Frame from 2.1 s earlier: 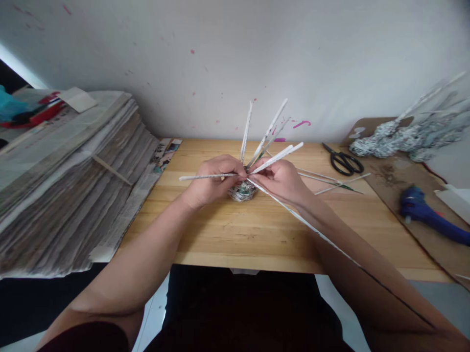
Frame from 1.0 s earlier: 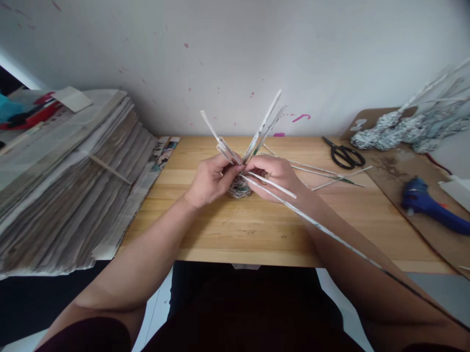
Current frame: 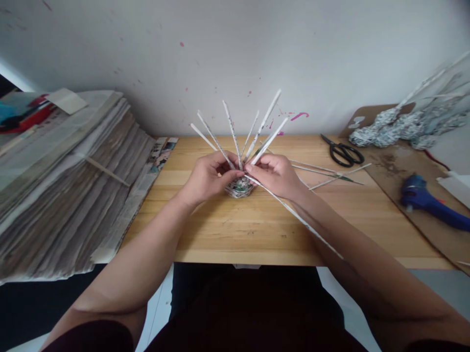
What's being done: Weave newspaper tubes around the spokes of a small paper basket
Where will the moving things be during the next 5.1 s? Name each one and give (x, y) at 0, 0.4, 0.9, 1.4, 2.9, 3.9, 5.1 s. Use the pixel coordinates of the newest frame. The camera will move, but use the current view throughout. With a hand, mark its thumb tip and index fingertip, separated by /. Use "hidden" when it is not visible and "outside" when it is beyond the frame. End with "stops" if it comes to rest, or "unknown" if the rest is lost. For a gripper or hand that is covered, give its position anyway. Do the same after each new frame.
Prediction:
long dark-tipped newspaper weaving tube: (294, 214) (336, 201) (309, 125) (296, 140) hidden (336, 156) (335, 186)
left hand: (244, 173)/(240, 169) (238, 166)/(236, 169) (239, 163)/(235, 167) (241, 170)/(243, 170) (240, 179)/(254, 157) (237, 165)/(233, 169) (243, 170)/(240, 173)
right hand: (242, 169)/(248, 173) (249, 170)/(251, 170) (245, 158)/(248, 163) (249, 163)/(244, 167) (251, 165)/(243, 169) (248, 165)/(246, 163) (244, 176)/(245, 165)

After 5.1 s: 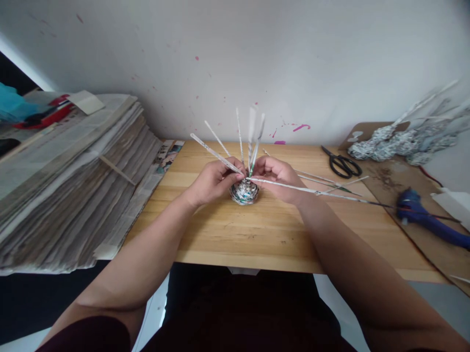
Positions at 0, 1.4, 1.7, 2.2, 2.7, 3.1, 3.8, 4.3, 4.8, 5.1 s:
long dark-tipped newspaper weaving tube: (334, 196) (339, 156) (320, 134) (292, 149) (290, 152) (273, 154) (271, 155) (262, 154) (264, 149) (265, 150)
left hand: (248, 176)/(244, 179) (252, 176)/(242, 175) (248, 174)/(240, 175) (247, 175)/(243, 172) (244, 173)/(239, 176) (246, 176)/(243, 177) (247, 180)/(247, 169) (241, 167)/(235, 154) (238, 174)/(249, 168) (239, 175)/(247, 174)
right hand: (248, 182)/(249, 171) (251, 175)/(256, 177) (251, 173)/(252, 175) (253, 168)/(249, 165) (254, 171)/(248, 171) (248, 174)/(250, 157) (252, 174)/(249, 176) (252, 174)/(248, 177) (253, 174)/(249, 176) (253, 175)/(246, 171)

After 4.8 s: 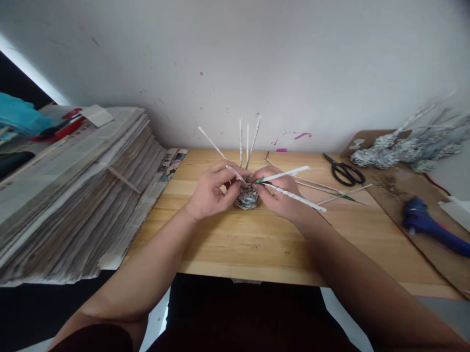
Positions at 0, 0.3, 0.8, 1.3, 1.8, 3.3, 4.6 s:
small woven paper basket with spokes: (248, 197) (247, 197) (248, 198) (247, 197) (246, 198) (238, 191) (240, 195)
long dark-tipped newspaper weaving tube: (266, 159) (267, 160) (268, 161) (270, 162) (272, 167) (279, 166) (297, 179)
left hand: (241, 184)/(251, 178) (242, 184)/(250, 183) (247, 184)/(257, 183) (248, 186)/(249, 187) (250, 184)/(250, 177) (243, 178)/(237, 179) (247, 188)/(241, 185)

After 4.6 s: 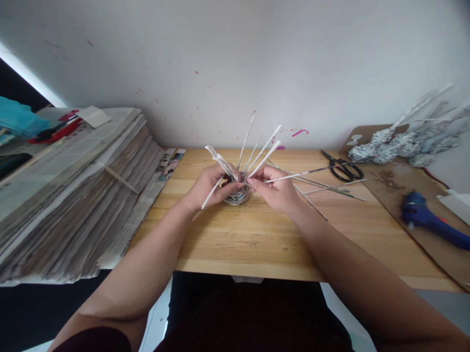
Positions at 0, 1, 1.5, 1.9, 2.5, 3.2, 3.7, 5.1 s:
long dark-tipped newspaper weaving tube: (294, 175) (291, 171) (294, 182) (280, 122) (265, 149) (265, 158) (265, 156) (278, 150)
left hand: (244, 186)/(238, 182) (246, 182)/(243, 182) (244, 182)/(243, 183) (247, 185)/(243, 187) (244, 184)/(239, 184) (246, 190)/(242, 182) (232, 183)/(235, 174) (230, 190)/(238, 182)
right hand: (247, 180)/(248, 181) (250, 177)/(253, 174) (251, 178)/(244, 175) (249, 176)/(249, 178) (248, 185)/(252, 190) (242, 183)/(245, 181) (238, 188)/(237, 184) (238, 186)/(239, 186)

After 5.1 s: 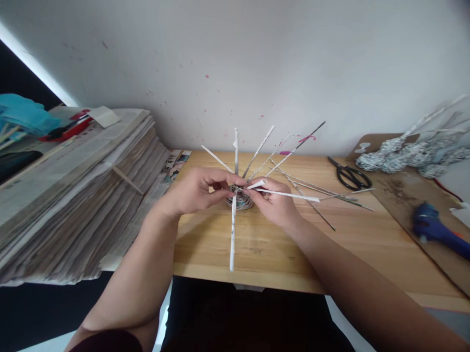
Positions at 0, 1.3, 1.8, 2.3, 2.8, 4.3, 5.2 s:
small woven paper basket with spokes: (240, 198) (241, 198) (241, 197) (243, 196) (241, 193) (250, 202) (249, 201)
long dark-tipped newspaper weaving tube: (286, 156) (296, 170) (291, 169) (293, 171) (297, 176) (306, 228) (293, 227)
left hand: (237, 195)/(245, 187) (248, 187)/(245, 183) (241, 186)/(240, 190) (243, 188)/(243, 188) (245, 183)/(240, 186) (257, 193)/(251, 188) (255, 188)/(251, 190)
right hand: (244, 190)/(245, 191) (248, 188)/(247, 187) (253, 190)/(244, 192) (249, 188)/(241, 190) (250, 184)/(250, 187) (252, 186)/(254, 188) (260, 177)/(263, 182)

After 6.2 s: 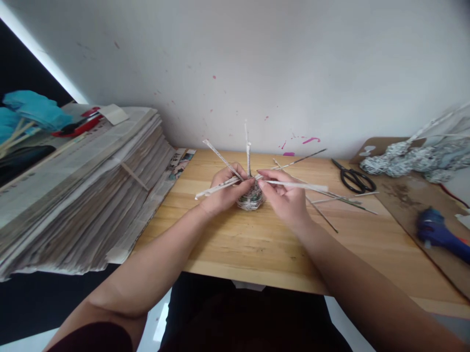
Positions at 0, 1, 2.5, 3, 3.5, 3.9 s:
long dark-tipped newspaper weaving tube: (292, 163) (279, 170) (289, 173) (275, 172) hidden hidden
left hand: (257, 182)/(244, 180) (222, 143)/(228, 183) (250, 185)/(253, 180) (254, 186)/(258, 184) (261, 189)/(257, 192) (256, 184)/(250, 183)
right hand: (260, 181)/(257, 175) (264, 181)/(256, 181) stops

